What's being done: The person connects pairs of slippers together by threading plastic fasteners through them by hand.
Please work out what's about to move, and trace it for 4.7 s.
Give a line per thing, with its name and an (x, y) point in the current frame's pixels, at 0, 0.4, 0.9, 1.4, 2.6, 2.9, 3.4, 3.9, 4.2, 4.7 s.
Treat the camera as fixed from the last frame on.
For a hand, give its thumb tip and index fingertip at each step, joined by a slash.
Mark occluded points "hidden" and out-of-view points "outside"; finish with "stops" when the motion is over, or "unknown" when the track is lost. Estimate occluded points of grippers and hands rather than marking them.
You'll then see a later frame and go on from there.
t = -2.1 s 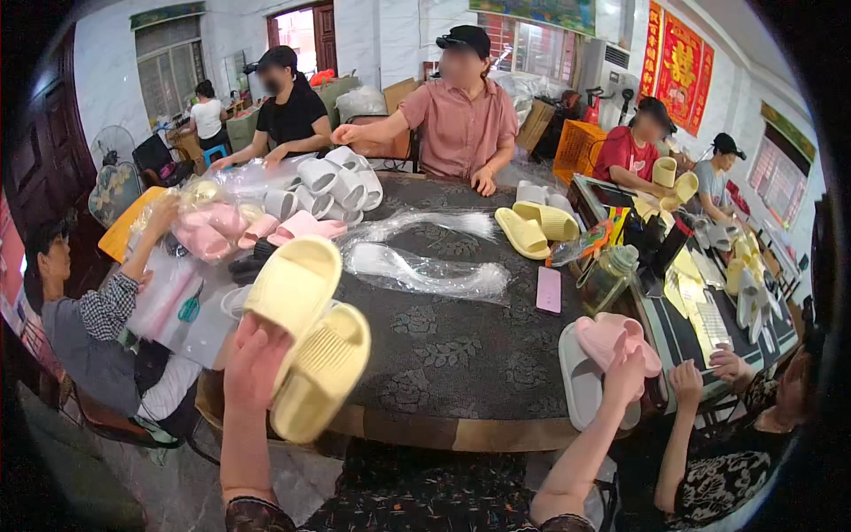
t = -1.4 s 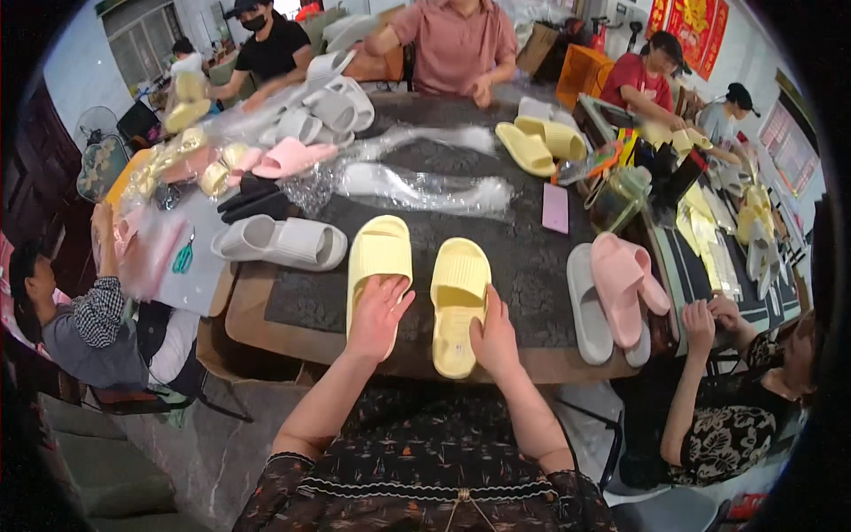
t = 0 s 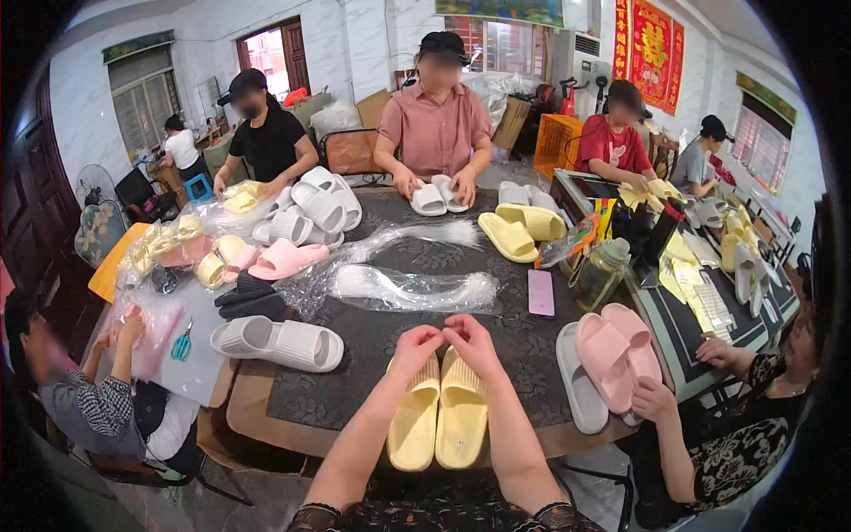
left hand: (443, 341)/(442, 340) (437, 333)/(438, 334) (428, 332)/(430, 330) (435, 338)/(436, 334) stops
right hand: (447, 331)/(448, 326) (456, 335)/(455, 331) (453, 340)/(454, 336) (449, 341)/(450, 334) (449, 338)/(449, 340) (450, 337)/(450, 338) (454, 333)/(453, 334) (459, 332)/(458, 332) (452, 335)/(452, 337) (447, 342)/(447, 343)

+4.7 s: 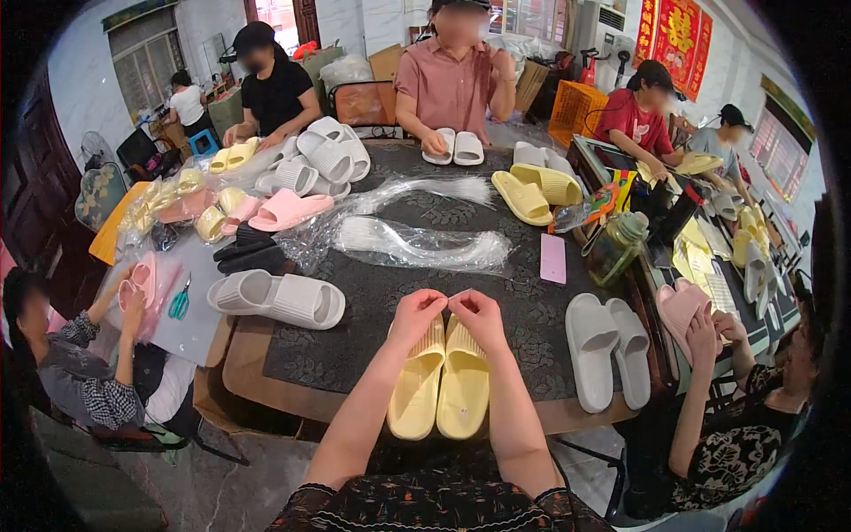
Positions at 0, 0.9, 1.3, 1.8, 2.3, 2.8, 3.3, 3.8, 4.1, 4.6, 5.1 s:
right hand: (453, 303)/(454, 305) (453, 304)/(453, 304) (457, 301)/(457, 302) (453, 303)/(454, 303) (466, 294)/(466, 294) (456, 300)/(457, 300) (463, 296)/(464, 297) (461, 296)/(463, 295) (455, 301)/(456, 301) (456, 303)/(458, 301) (477, 288)/(477, 288)

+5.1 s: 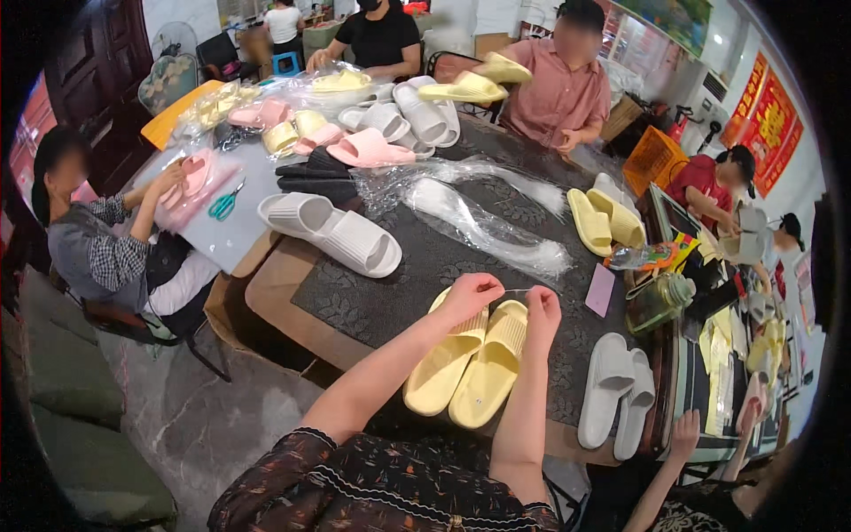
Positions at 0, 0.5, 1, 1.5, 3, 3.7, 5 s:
yellow slipper: (443, 356) (443, 356) (453, 346) (624, 374) (692, 394) stops
yellow slipper: (489, 366) (499, 359) (504, 354) (659, 383) (709, 391) stops
light gray slipper: (348, 239) (348, 239) (352, 258) (406, 288) (439, 342) stops
light gray slipper: (300, 217) (300, 217) (321, 229) (408, 336) (497, 362) stops
left hand: (501, 290)/(501, 288) (439, 237)/(427, 218) (351, 263)/(332, 238) (388, 312)/(374, 310) (446, 321)/(470, 311) (490, 276)/(491, 255) (484, 262)/(484, 244)
right hand: (529, 290)/(529, 291) (469, 362)/(479, 365) (480, 345)/(491, 348) (647, 391)/(651, 392) (507, 350)/(494, 323) (560, 294)/(550, 296) (538, 369)/(536, 357)

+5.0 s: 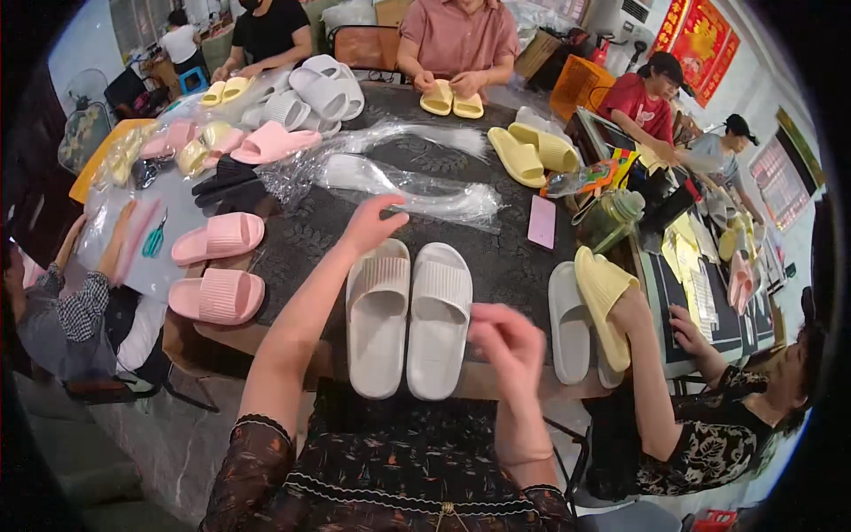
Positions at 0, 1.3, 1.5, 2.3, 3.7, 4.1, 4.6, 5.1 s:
thin plastic fastener: (463, 311) (378, 301) (375, 302) (390, 318) (419, 310) (420, 308) (419, 255) (411, 240)
left hand: (408, 226)/(405, 206) (375, 267)/(366, 261) (387, 258)/(374, 260) (384, 248)/(384, 249) (439, 271)/(433, 270) (435, 274)/(434, 271) (413, 239)/(417, 237) (398, 233)/(405, 231)
right hand: (482, 327)/(476, 314) (388, 318)/(399, 328) (377, 313)/(389, 323) (416, 334)/(420, 333) (428, 316)/(432, 310) (430, 321)/(426, 314) (424, 272)/(435, 264) (419, 255)/(420, 252)

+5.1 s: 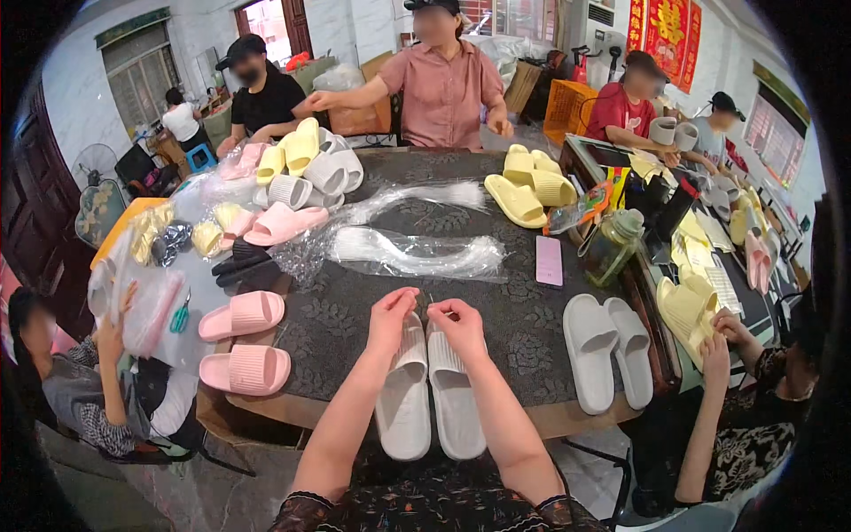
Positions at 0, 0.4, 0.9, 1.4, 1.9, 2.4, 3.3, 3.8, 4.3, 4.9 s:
thin plastic fastener: (424, 299) (426, 298) (428, 304) (432, 303) (434, 306) (435, 310) (437, 306) (435, 308) (435, 313) (435, 305)
left hand: (412, 294)/(418, 291) (417, 296)/(422, 288) (420, 298)/(424, 294) (424, 302)/(428, 297) (428, 305)/(432, 305) (432, 310)/(434, 310) (430, 304)/(433, 306) (430, 309)/(433, 313) (433, 315)/(434, 319) (430, 306)/(435, 307)

